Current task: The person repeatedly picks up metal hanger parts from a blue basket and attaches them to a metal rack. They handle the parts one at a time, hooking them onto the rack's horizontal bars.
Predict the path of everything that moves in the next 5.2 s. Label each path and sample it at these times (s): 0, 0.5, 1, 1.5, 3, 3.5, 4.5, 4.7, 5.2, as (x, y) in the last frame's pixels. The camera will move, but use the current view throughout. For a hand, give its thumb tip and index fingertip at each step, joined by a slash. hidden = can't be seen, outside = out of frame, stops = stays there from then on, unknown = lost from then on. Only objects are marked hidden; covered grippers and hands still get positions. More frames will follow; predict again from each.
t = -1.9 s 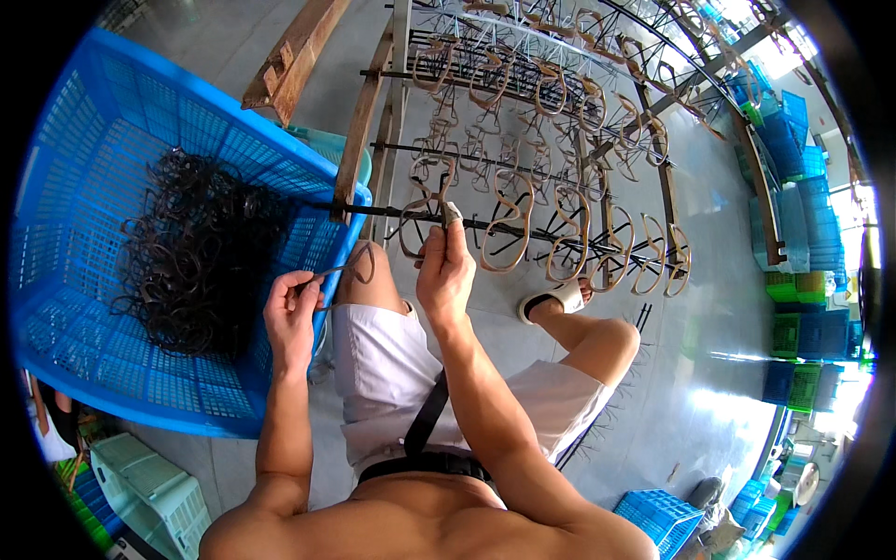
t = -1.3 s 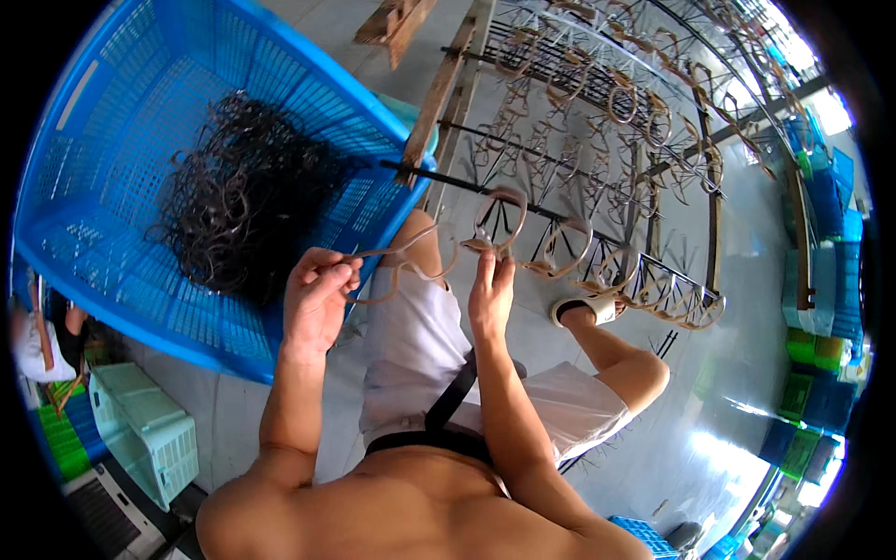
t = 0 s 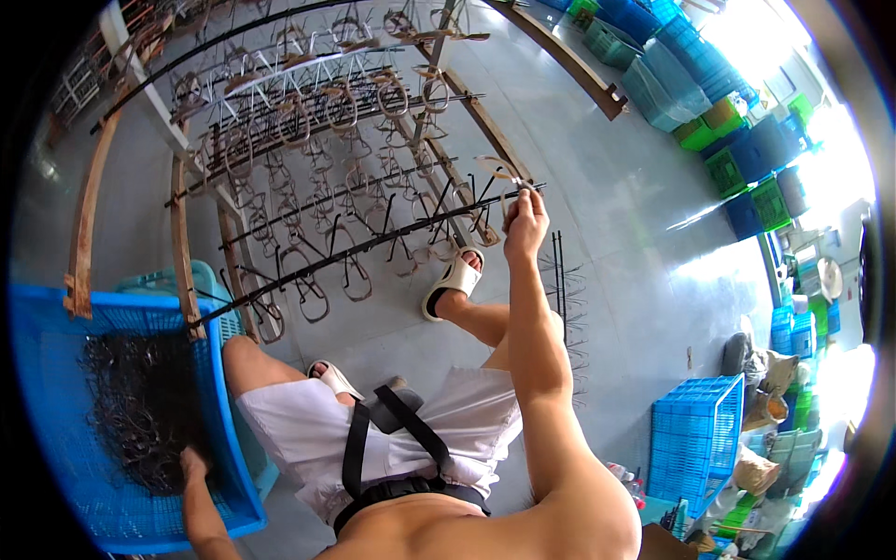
brown eyeglass frame: (504, 189) (476, 191) (476, 191) (462, 192) (475, 191) stops
brown eyeglass frame: hidden hidden hidden hidden (175, 427) (262, 316) (420, 201) (423, 200) (414, 204)
brown eyeglass frame: hidden (163, 452) (178, 438) (177, 441) (169, 452) (185, 438) stops
left hand: (198, 469)/(188, 460) (151, 453)/(143, 442) (171, 436)/(178, 436) (165, 434)/(176, 441) (178, 460)/(166, 455) (162, 454)/(159, 446) (157, 437)/(152, 433) stops
right hand: (504, 183)/(496, 179) (503, 190)/(493, 184) (503, 192)/(493, 193) (486, 201)/(478, 188) (192, 432)/(198, 425) (268, 320)/(270, 321) (448, 207)/(439, 206) (450, 210)/(441, 206) (441, 215)/(431, 211)

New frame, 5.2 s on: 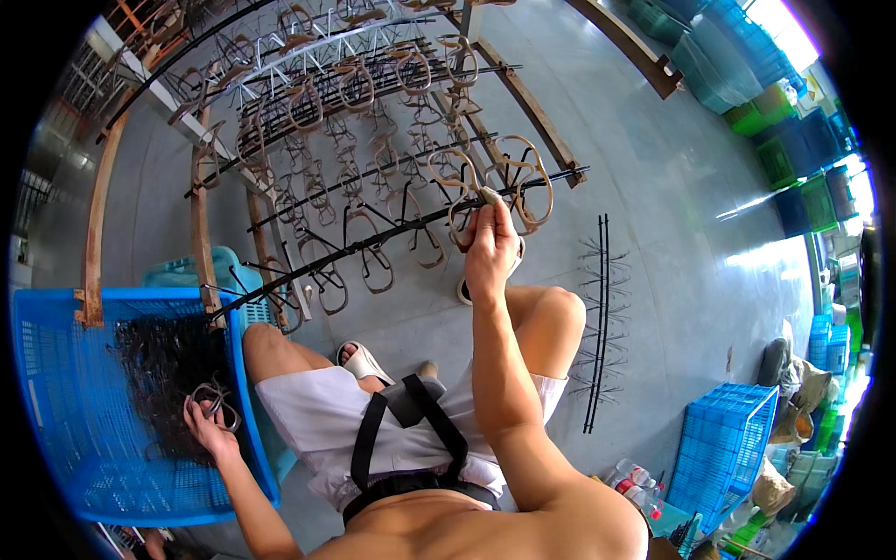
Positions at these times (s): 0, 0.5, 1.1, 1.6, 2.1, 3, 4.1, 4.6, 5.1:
brown eyeglass frame: hidden hidden hidden hidden hidden hidden (274, 298) (428, 215) (406, 213)
brown eyeglass frame: (213, 409) (212, 406) (214, 403) (214, 400) (217, 399) (215, 403) (216, 412) (203, 405) (182, 403)
left hand: (190, 403)/(187, 396) (191, 402)/(187, 395) (191, 401)/(188, 392) (192, 398)/(189, 390) (195, 397)/(193, 388) (191, 402)/(189, 392) (206, 415)/(198, 402) (210, 405)/(204, 399) (193, 402)/(193, 402)
right hand: (486, 207)/(476, 201) (482, 208)/(476, 199) (485, 216)/(493, 204) (505, 140)/(507, 129) (511, 156)/(496, 136) (519, 142)/(510, 129) (296, 321)/(299, 316) (439, 234)/(437, 227) (438, 227)/(429, 217)

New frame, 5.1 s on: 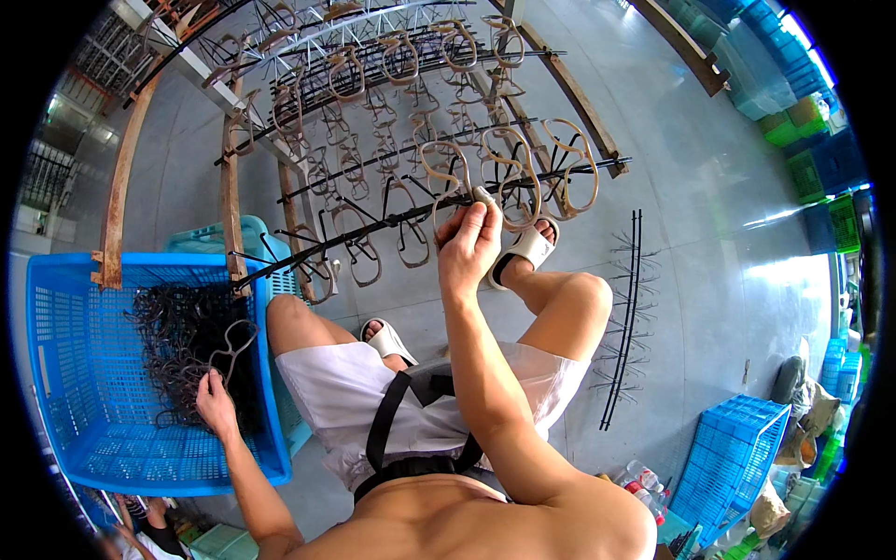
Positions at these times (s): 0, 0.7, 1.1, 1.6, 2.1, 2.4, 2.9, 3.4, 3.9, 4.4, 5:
brown eyeglass frame: (448, 189) (436, 190) (424, 196) (423, 195) (440, 196) stops
brown eyeglass frame: (227, 353) (234, 349) (231, 342) (221, 339) (224, 375) (278, 366) (372, 232) (394, 208) (387, 211) (365, 218) (374, 216)
brown eyeglass frame: (199, 371) (206, 369) (204, 366) (194, 361) (174, 371) (187, 360) (221, 354) (250, 353) (243, 357) (263, 352) (310, 338)
brown eyeglass frame: hidden hidden hidden hidden hidden hidden hidden (255, 382) (281, 377) hidden hidden
left hand: (210, 371)/(210, 371) (217, 367)/(218, 366) (212, 364)/(214, 362) (203, 364)/(205, 357) (199, 395)/(205, 384) (236, 381)/(234, 371) (258, 378)/(251, 371) (231, 388)/(202, 370) (248, 381)/(224, 369) (251, 376)/(235, 365) (285, 356)/(269, 344)
right hand: (480, 204)/(471, 194) (462, 200)/(455, 190) (447, 208)/(443, 199) (445, 208)/(446, 197) (440, 235)/(457, 220) (318, 357)/(305, 316) (392, 262)/(402, 244) (412, 226)/(416, 217) (399, 227)/(402, 222) (390, 235)/(383, 231) (393, 231)/(396, 212)

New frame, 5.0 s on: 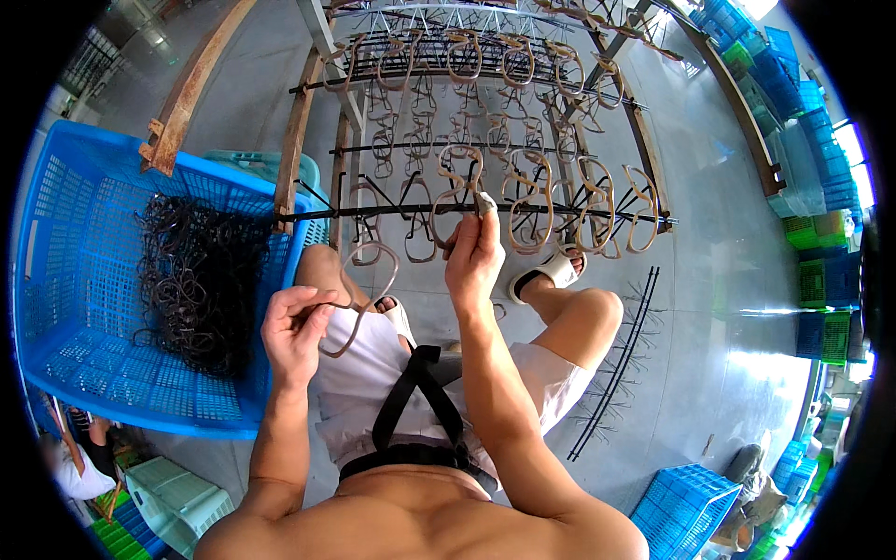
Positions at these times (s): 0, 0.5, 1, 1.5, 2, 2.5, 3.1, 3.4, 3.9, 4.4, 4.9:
brown eyeglass frame: (458, 199) (451, 201) (468, 200) (466, 200) (466, 200) (466, 200) (466, 200) (466, 200) (466, 200) (466, 200) (471, 212)
brown eyeglass frame: (358, 298) (373, 299) (373, 303) (367, 292) (430, 202) (408, 205) (398, 206) (387, 203) (384, 204) (417, 203) (417, 203)
left hand: (325, 310)/(311, 293) (345, 304)/(332, 290) (343, 309)/(333, 296) (337, 303)/(325, 294) (324, 253)/(311, 233) (342, 221)/(339, 212) (342, 215)/(340, 207) (344, 218)/(342, 209) (343, 223)/(342, 213) (353, 223)/(348, 217) (376, 234)/(372, 232)
right hand: (468, 219)/(474, 202) (457, 222)/(468, 203) (447, 223)/(485, 207) (448, 258)/(491, 235) (431, 221)/(439, 206) (415, 225)/(417, 211) (403, 225)/(407, 204) (388, 227)/(397, 206) (383, 226)/(393, 201) (413, 245)/(427, 217) (458, 179)/(471, 180)

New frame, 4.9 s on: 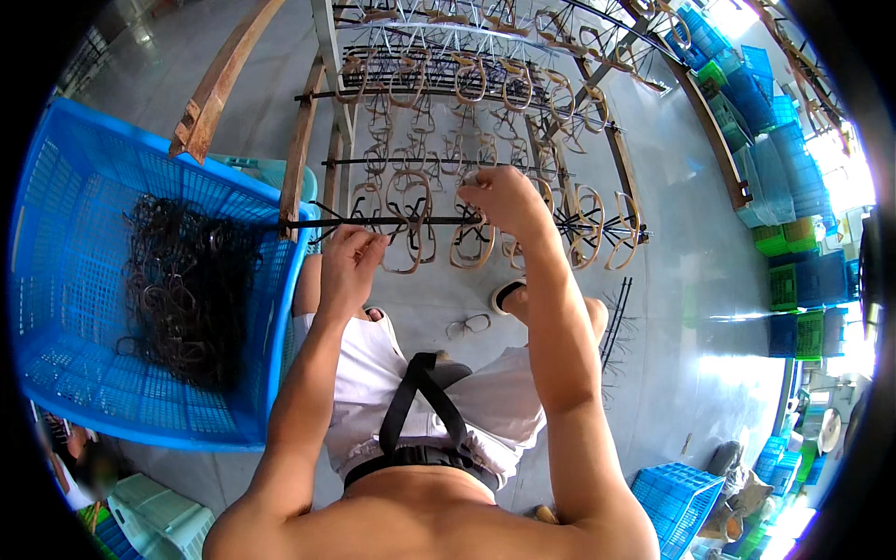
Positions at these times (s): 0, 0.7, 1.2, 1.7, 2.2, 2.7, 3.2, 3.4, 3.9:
brown eyeglass frame: (468, 326) (468, 326) (472, 328) (524, 372) (540, 348) (328, 298) (357, 217) stops
black metal rod with hooks: (469, 220) (462, 208) (494, 181) (472, 210) (472, 210) (472, 210) (474, 224) stops
left hand: (385, 242)/(380, 241) (366, 217)/(361, 219) (304, 207)/(298, 199) (343, 248)/(317, 226) (467, 357)/(473, 348) (305, 235)/(305, 231) (317, 228)/(315, 221) (326, 232)/(322, 222) (333, 234)/(324, 221)
right hand: (465, 193)/(474, 195) (630, 267)/(622, 262) (445, 341)/(443, 326) (514, 366)/(510, 363) (550, 365)/(561, 305) (373, 297)/(372, 306) (366, 241)/(374, 236) (366, 234)/(376, 225) (366, 229)/(376, 219)

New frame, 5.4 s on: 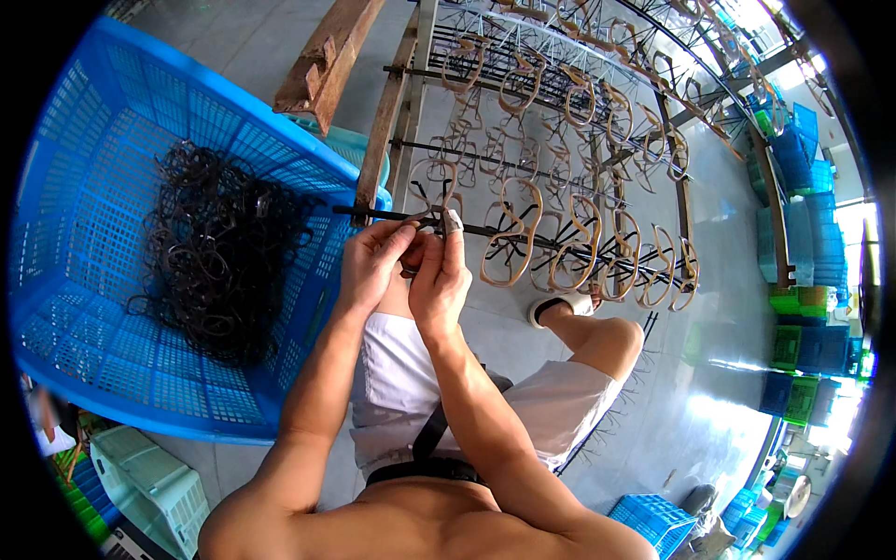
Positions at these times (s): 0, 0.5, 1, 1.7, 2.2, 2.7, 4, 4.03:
brown eyeglass frame: (434, 210) (439, 220) (465, 238) (475, 239) (463, 245) (463, 245) hidden hidden
black metal rod with hooks: (539, 241) (538, 240) (537, 239) (541, 237) (553, 240) (546, 221) (693, 89) (693, 89)
left hand: (409, 230)/(418, 227) (398, 222)/(407, 232) (410, 170)/(406, 187) (406, 167)/(400, 184) (376, 217)/(384, 191) (364, 201)/(363, 184) outside outside
right hand: (432, 239)/(440, 215) (432, 240)/(447, 211) (427, 243)/(441, 216) (419, 246)/(441, 217) (624, 349)/(628, 332) (681, 272)/(684, 267) (673, 412)/(673, 414) (643, 427)/(643, 428)

